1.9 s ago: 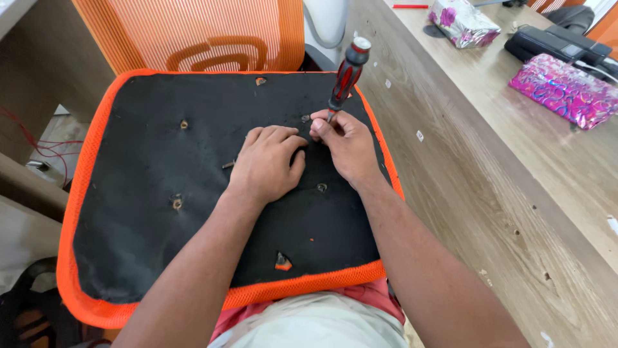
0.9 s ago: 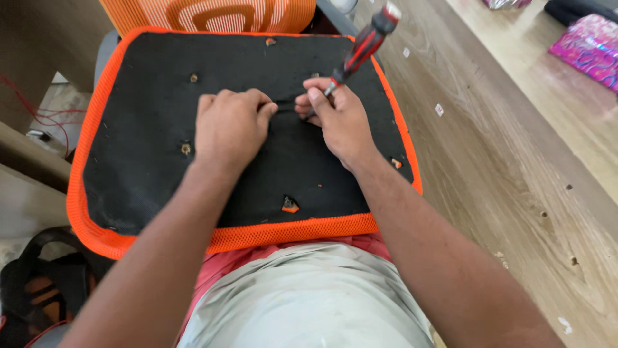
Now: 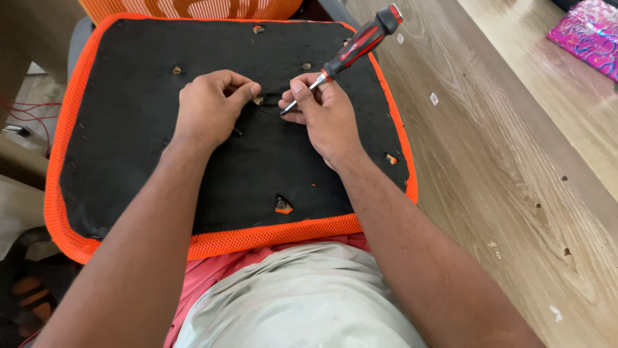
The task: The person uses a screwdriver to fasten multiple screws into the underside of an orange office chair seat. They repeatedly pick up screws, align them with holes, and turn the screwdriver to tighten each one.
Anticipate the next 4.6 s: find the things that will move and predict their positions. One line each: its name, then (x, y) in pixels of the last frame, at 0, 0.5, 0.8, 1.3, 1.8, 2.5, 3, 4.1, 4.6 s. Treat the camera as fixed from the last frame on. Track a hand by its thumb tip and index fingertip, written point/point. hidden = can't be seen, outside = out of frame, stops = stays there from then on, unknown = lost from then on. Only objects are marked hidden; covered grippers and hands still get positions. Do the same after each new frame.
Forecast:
red and black screwdriver: (343, 60) (328, 58) (315, 37) (315, 49) (266, 78) (278, 75) (275, 76) (275, 73) (280, 34)
left hand: (255, 88)/(249, 91) (257, 89)/(250, 97) (259, 86)/(255, 94) (257, 83)/(254, 93) (274, 100)/(261, 96) (270, 85)/(259, 82) (274, 95)/(257, 92) (273, 87)/(257, 91) (184, 95)/(171, 104)
right hand: (297, 82)/(293, 85) (284, 85)/(281, 89) (272, 64)/(269, 68) (272, 69)/(269, 73) (285, 85)/(290, 89) (297, 86)/(302, 99) (296, 86)/(299, 101) (296, 91)/(300, 94) (306, 52)/(290, 75)

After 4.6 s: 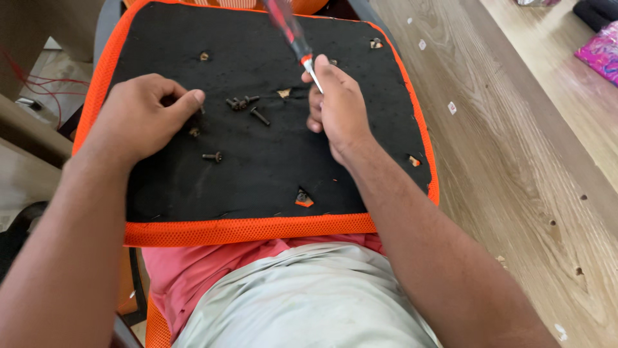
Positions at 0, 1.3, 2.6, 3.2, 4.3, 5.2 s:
red and black screwdriver: (298, 43) (201, 50) (180, 34) (178, 38) (187, 35) (194, 30)
dark metal screw: (202, 109) hidden (186, 121) (187, 118) (180, 113) (183, 110)
left hand: (201, 99)/(188, 108) (186, 141)/(178, 126) (186, 130)/(176, 118) (189, 125)/(176, 114) stops
right hand: (323, 62)/(306, 83) (188, 89)/(182, 87) (171, 76)/(174, 75) (169, 81)/(172, 77) (178, 78)/(170, 76) (179, 78)/(176, 74)

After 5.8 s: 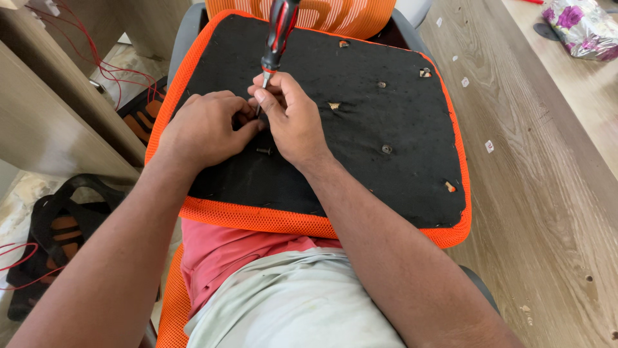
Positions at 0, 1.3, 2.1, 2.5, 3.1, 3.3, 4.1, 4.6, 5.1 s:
right hand: (258, 92)/(255, 83) (251, 97)/(260, 100) (249, 96)/(250, 96) (250, 95)/(252, 96) (254, 93)/(250, 91) (258, 92)/(249, 86) (255, 96)/(255, 95) (253, 97)/(255, 96) (254, 83)/(268, 49)

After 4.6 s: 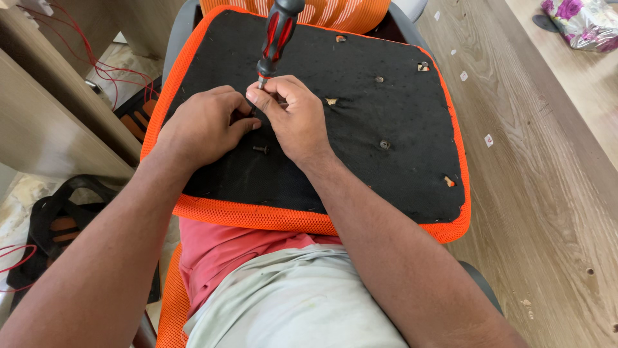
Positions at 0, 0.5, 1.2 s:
right hand: (252, 95)/(254, 94) (252, 81)/(265, 47) (256, 73)/(261, 63)

